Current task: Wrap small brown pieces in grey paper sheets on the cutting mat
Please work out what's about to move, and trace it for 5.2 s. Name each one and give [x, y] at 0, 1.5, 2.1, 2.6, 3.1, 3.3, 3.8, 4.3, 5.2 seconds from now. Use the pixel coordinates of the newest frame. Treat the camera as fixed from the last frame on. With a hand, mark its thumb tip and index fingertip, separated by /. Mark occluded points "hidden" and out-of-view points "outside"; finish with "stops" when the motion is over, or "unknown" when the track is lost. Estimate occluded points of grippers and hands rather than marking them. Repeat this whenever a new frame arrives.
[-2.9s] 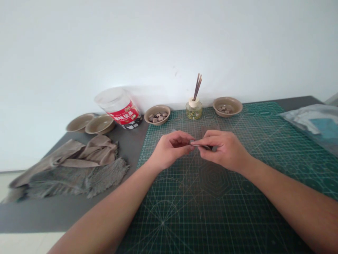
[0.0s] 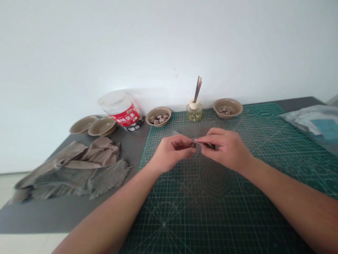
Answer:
small grey paper sheet: [203, 144] [199, 159] [200, 160] [200, 162] [200, 160] stops
small brown piece: [194, 145] hidden [204, 156] [201, 154] [202, 157] [203, 157] [202, 157] [204, 164] [207, 156]
left hand: [197, 153]/[195, 147] [195, 160]/[195, 160] [195, 160]/[196, 156] [196, 159]/[194, 158] stops
right hand: [203, 147]/[195, 143] [204, 166]/[204, 167] [206, 164]/[204, 161] [206, 155]/[199, 148] [202, 160]/[200, 157] [203, 159]/[201, 157] [204, 165]/[205, 168] [203, 170]/[205, 174] [206, 162]/[207, 162]

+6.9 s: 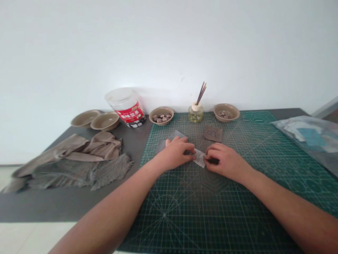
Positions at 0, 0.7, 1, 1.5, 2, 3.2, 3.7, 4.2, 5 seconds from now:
small grey paper sheet: [200, 158] [199, 158] [199, 160] [197, 154] [201, 156] [207, 146] [210, 145] [214, 146] [207, 146]
small brown piece: [206, 157] [205, 153] [200, 147] [187, 137] [187, 138] [185, 136] [187, 139] [191, 140] [195, 145]
left hand: [195, 157]/[192, 156] [193, 155]/[192, 157] [196, 151]/[197, 150] [192, 140]/[187, 140] [190, 139]/[187, 139] [189, 139]/[186, 132] [191, 143]/[189, 136] [194, 145]/[193, 140] [199, 151]/[196, 146]
right hand: [206, 161]/[208, 163] [203, 160]/[205, 162] [204, 153]/[204, 151] [195, 158]/[198, 148] [198, 163]/[200, 153] [200, 150]/[207, 148] [200, 151]/[206, 151] [205, 148]/[209, 146] [200, 150]/[202, 147]

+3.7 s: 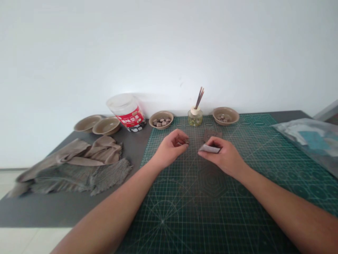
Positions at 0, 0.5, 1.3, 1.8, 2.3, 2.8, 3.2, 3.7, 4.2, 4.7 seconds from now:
small grey paper sheet: [209, 149] [213, 150] [206, 150] [205, 149] [205, 151] [204, 153] stops
small brown piece: [186, 143] [190, 144] [194, 149] [195, 148] [195, 150] [194, 151] stops
left hand: [190, 146]/[188, 140] [193, 148]/[192, 144] [198, 155]/[195, 150] [198, 154]/[194, 149] [199, 156]/[196, 151] [197, 157]/[198, 152] [197, 159]/[198, 152] [198, 159]/[197, 154] stops
right hand: [199, 155]/[206, 155] [204, 152]/[208, 150] [199, 153]/[201, 151] [200, 155]/[198, 149] [201, 155]/[196, 151] [199, 157]/[194, 154] stops

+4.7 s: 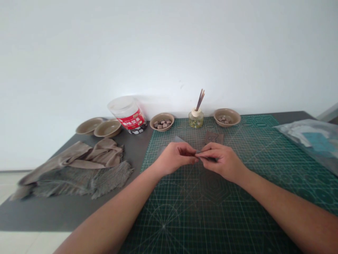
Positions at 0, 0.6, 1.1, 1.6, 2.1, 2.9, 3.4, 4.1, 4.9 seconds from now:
small grey paper sheet: [205, 157] [205, 155] [205, 155] [203, 147] [202, 149] [197, 150] [196, 150] [197, 147] [201, 146]
small brown piece: [196, 156] [196, 155] [197, 156] [195, 149] [195, 148] [192, 151] [193, 152] [193, 148] [195, 147]
left hand: [199, 162]/[197, 157] [199, 163]/[198, 157] [200, 162]/[197, 157] [196, 154]/[194, 149] [197, 152]/[194, 150] [194, 155]/[191, 155] [194, 154]/[191, 155] [193, 153]/[191, 154] [195, 150]/[190, 150]
right hand: [201, 161]/[195, 157] [201, 160]/[195, 157] [203, 158]/[197, 155] [203, 152]/[198, 148] [202, 153]/[196, 149] [199, 157]/[192, 146] [202, 155]/[194, 142] [202, 155]/[193, 144] [204, 149]/[197, 141]

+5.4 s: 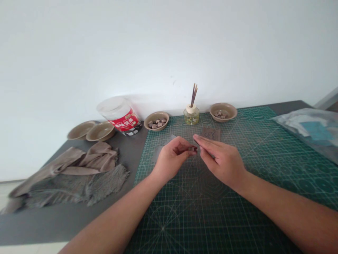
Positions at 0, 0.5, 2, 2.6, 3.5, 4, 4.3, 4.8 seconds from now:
small grey paper sheet: [201, 146] [190, 150] [197, 146] [191, 149] [196, 162] [196, 166] [191, 167] [188, 165]
small brown piece: [194, 150] [189, 152] [191, 147] [189, 151] [185, 145] [195, 151] [191, 163] [189, 163]
left hand: [196, 152]/[190, 150] [191, 153]/[187, 153] [191, 150]/[185, 155] [190, 153]/[184, 159] [188, 148]/[183, 150] [197, 154]/[190, 150] [187, 166]/[191, 161] [186, 169]/[188, 163]
right hand: [203, 149]/[192, 138] [197, 156]/[188, 145] [201, 151]/[193, 139] [198, 156]/[188, 144] [194, 159]/[191, 158] [198, 159]/[194, 153] [195, 169]/[194, 169] [192, 170]/[192, 173]

